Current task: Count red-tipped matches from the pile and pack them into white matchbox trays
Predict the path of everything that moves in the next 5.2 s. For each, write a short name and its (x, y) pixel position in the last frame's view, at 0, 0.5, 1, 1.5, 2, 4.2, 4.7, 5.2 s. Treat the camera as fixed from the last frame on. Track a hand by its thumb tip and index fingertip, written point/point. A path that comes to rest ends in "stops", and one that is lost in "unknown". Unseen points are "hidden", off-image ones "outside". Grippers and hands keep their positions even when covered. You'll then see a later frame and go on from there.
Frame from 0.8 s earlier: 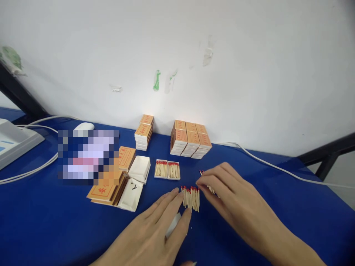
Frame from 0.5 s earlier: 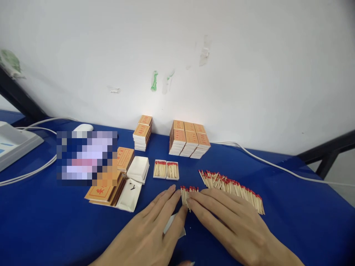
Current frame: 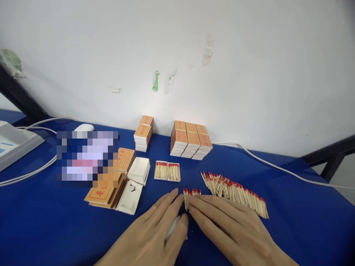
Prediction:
small bunch of red-tipped matches: hidden hidden hidden (205, 181) (205, 183) (192, 232) (190, 231) (191, 238)
right hand: (214, 227)/(190, 211) (200, 218)/(189, 213) (213, 184)/(216, 190) (211, 181)/(212, 189) (214, 183)/(212, 193) (195, 229)/(193, 237) (192, 230)/(190, 232) (189, 241)/(187, 243)

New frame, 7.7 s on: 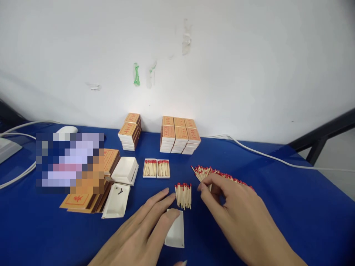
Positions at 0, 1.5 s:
empty white matchbox tray: (174, 228) (172, 236)
left hand: (172, 246)/(182, 210) (169, 239)/(176, 202)
right hand: (201, 183)/(204, 196) (203, 177)/(202, 185)

